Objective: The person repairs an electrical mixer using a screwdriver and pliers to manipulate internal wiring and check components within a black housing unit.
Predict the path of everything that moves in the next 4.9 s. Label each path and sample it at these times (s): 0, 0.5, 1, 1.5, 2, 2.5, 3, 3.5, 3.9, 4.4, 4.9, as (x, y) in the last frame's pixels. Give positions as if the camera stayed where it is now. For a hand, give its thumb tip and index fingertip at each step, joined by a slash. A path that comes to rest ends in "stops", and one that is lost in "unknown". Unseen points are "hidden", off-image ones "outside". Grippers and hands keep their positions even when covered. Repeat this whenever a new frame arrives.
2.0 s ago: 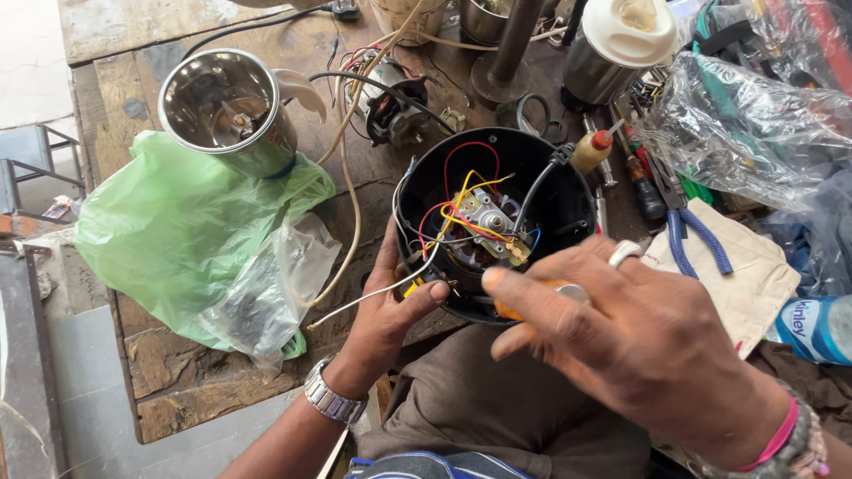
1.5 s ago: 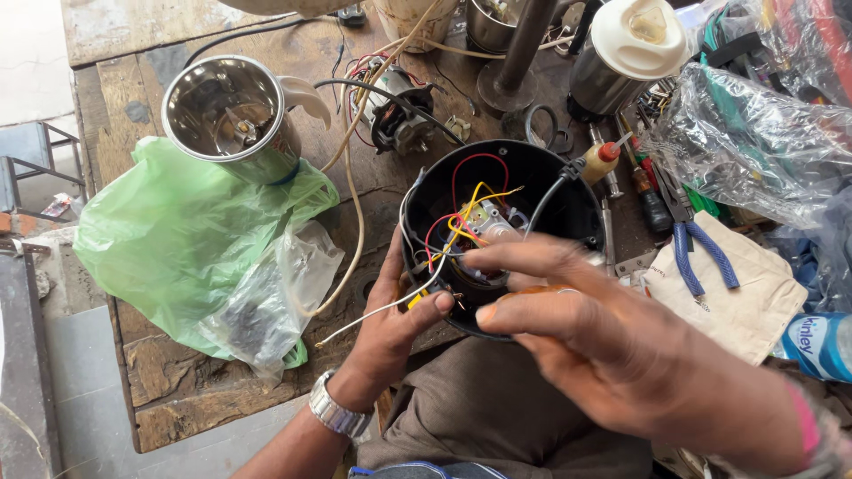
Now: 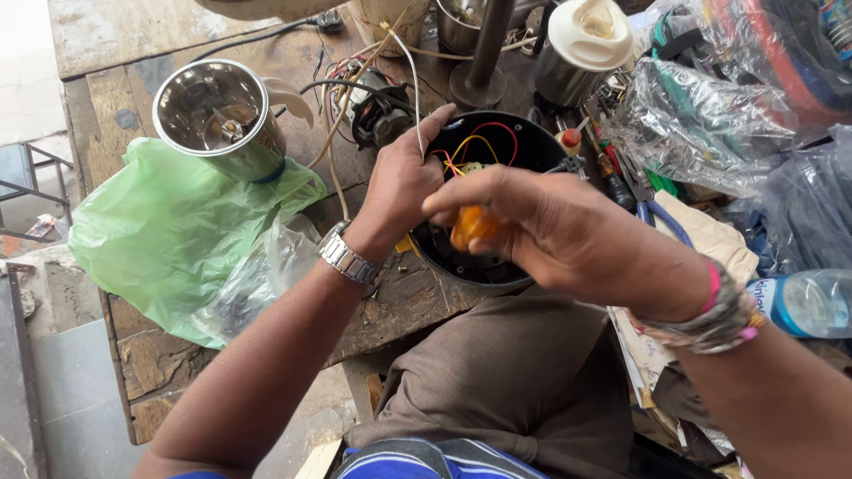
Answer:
orange-handled screwdriver: (473, 229) (564, 173) (611, 175) (605, 175) (605, 180) (594, 184) (574, 184) (580, 180) (609, 170) (600, 175) (596, 183)
right hand: (481, 242)/(424, 205) (578, 146)/(610, 53) (616, 161)/(645, 92) (610, 162)/(641, 97) (611, 173)/(623, 116) (605, 182)/(614, 131) (579, 202)/(566, 159) (587, 198)/(577, 148) (581, 190)/(621, 111) (592, 196)/(606, 119) (579, 200)/(605, 114)

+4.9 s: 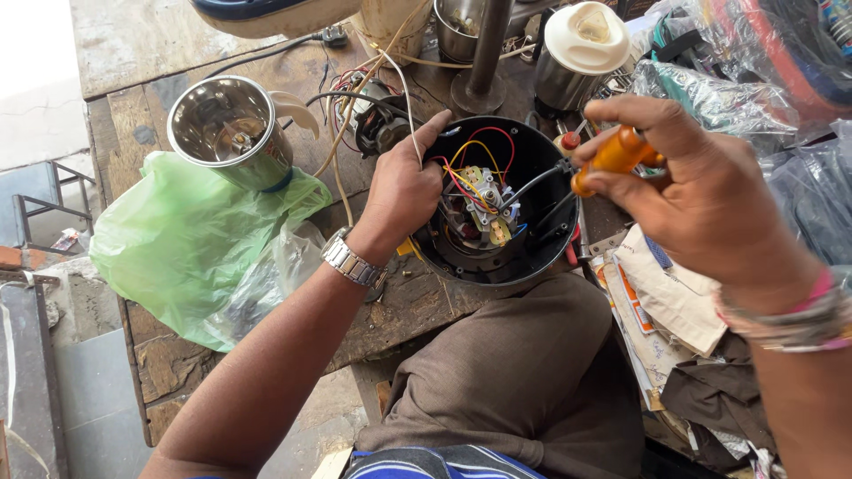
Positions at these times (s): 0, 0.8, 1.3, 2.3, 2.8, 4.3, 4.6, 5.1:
right hand: (575, 196)/(595, 110) (580, 195)/(608, 107) (580, 204)/(588, 136) (582, 192)/(608, 114) (587, 188)/(595, 117) (575, 188)/(608, 112) (582, 176)/(578, 124) (560, 185)/(569, 131)

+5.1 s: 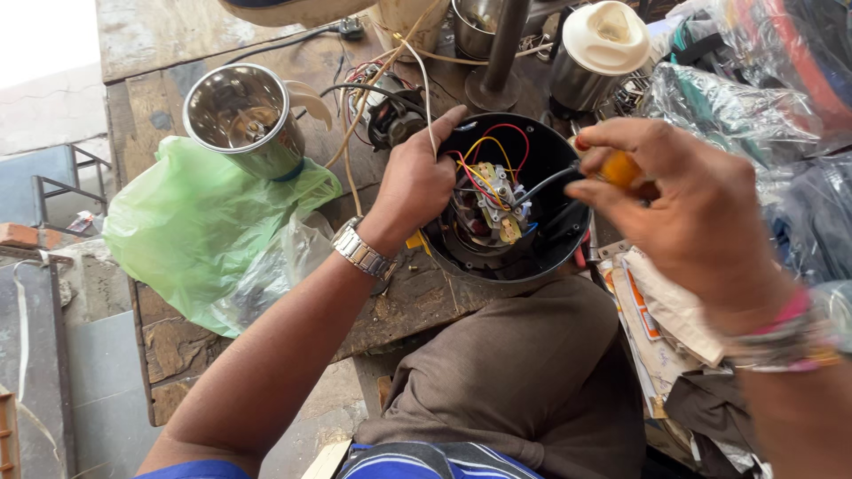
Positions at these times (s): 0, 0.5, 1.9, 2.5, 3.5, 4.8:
black mixer housing with motor and wires: (505, 202) (506, 205) (502, 201) (503, 202) (454, 193) (454, 193)
orange-handled screwdriver: (607, 170) (624, 181) (608, 177) (595, 180) (707, 195) (760, 166)
left hand: (444, 158)/(458, 107) (446, 158)/(461, 106) (444, 159)/(458, 108) (443, 159)/(459, 105) (413, 282)/(417, 271) (428, 173)/(425, 162)
right hand: (573, 186)/(584, 132) (621, 184)/(655, 117) (602, 182)/(636, 121) (601, 180)/(614, 128) (758, 194)/(772, 183) (828, 166)/(814, 138)

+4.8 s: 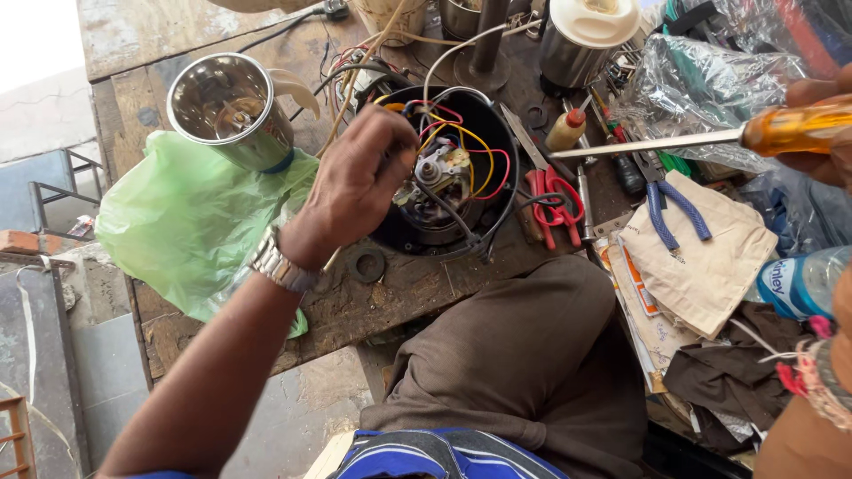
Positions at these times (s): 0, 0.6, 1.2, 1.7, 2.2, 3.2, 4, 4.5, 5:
orange-handled screwdriver: (755, 133) (674, 171) (655, 186) (759, 203) (765, 228) (613, 245) stops
blue-handled pliers: (659, 190) (659, 190) (659, 190) (659, 190) (659, 190) (662, 190) (697, 215) (617, 216) (569, 221)
small metal screw: hidden (437, 134) (450, 131) hidden hidden (449, 181) (454, 182) (467, 123) (464, 148)
left hand: (411, 155)/(407, 143) (420, 132)/(436, 133) (432, 129)/(451, 132) (428, 118)/(437, 114) (408, 179)/(416, 182) (427, 181)/(439, 174) (440, 181)/(450, 177) (453, 117)/(466, 116) (454, 138)/(468, 137)
right hand: (825, 130)/(812, 102) (788, 177)/(780, 148) (740, 183)/(759, 161) (782, 228)/(818, 215) (813, 228)/(803, 220) (665, 228)/(692, 194) (717, 224)/(731, 244) (632, 256)/(628, 257) (589, 248)/(586, 262)

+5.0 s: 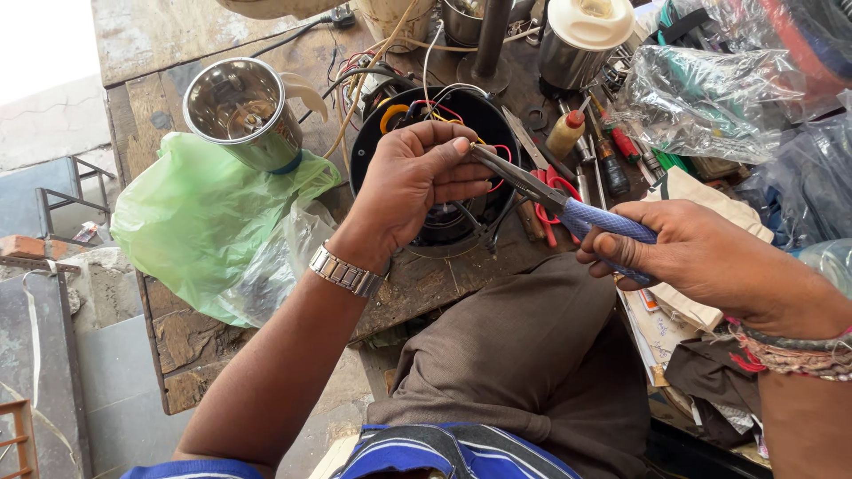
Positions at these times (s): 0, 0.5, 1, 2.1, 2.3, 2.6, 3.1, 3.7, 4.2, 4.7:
black mixer housing with motor and wires: (438, 173) (438, 173) (438, 173) (497, 174) (499, 176) (484, 182) (481, 183) (489, 180) (485, 179) (437, 164)
blue-handled pliers: (572, 213) (574, 206) (592, 186) (577, 184) (574, 188) (561, 192) (553, 181) (559, 182) (570, 184) (583, 186)
left hand: (461, 136)/(474, 135) (462, 137)/(475, 134) (422, 134)/(422, 123) (438, 136)/(433, 98) (438, 143)/(435, 103) (420, 147)/(422, 103) (416, 148)/(420, 103) (424, 145)/(427, 102) (424, 142)/(427, 100) (342, 151)/(352, 149)
right hand: (591, 239)/(588, 253) (597, 229)/(586, 245) (599, 212)/(610, 228) (611, 206)/(670, 209) (592, 216)/(640, 212) (583, 228)/(629, 221) (606, 230)/(635, 230) (582, 226)/(585, 222) (574, 230)/(572, 225) (638, 232)/(672, 228)

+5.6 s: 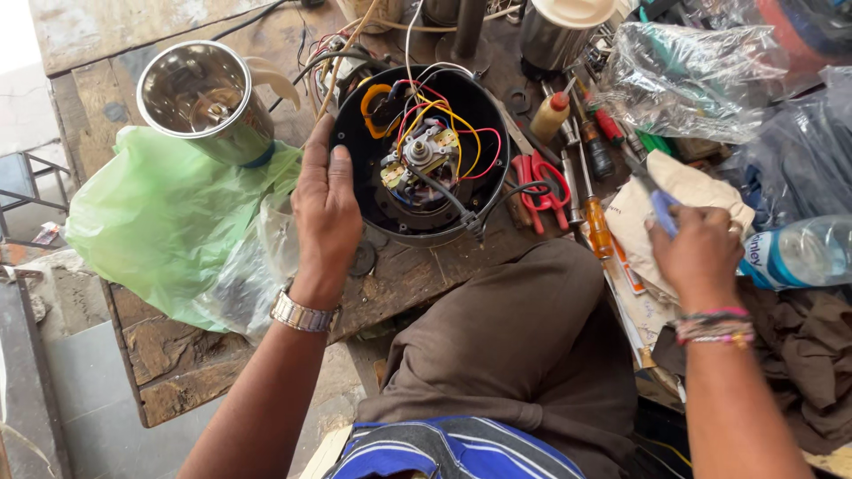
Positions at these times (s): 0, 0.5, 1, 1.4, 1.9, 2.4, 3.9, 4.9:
black mixer housing with motor and wires: (421, 156) (413, 152) (459, 173) (460, 173) (461, 171) (459, 171) (453, 149) (451, 147)
orange-handled screwdriver: (594, 208) (593, 195) (747, 149) hidden hidden hidden (518, 92) (531, 84)
left hand: (340, 150)/(328, 117) (340, 115)/(352, 89) (379, 142)/(377, 106) (385, 142)/(382, 101) (384, 138)/(382, 97) (381, 140)/(381, 101) (374, 151)/(353, 96) (378, 148)/(356, 97)
right hand: (647, 225)/(675, 216) (608, 235)/(585, 220) (740, 198)/(780, 157) (567, 232)/(611, 183) (565, 228)/(604, 183) (562, 244)/(581, 212) (504, 129)/(518, 43) (528, 111)/(535, 39)

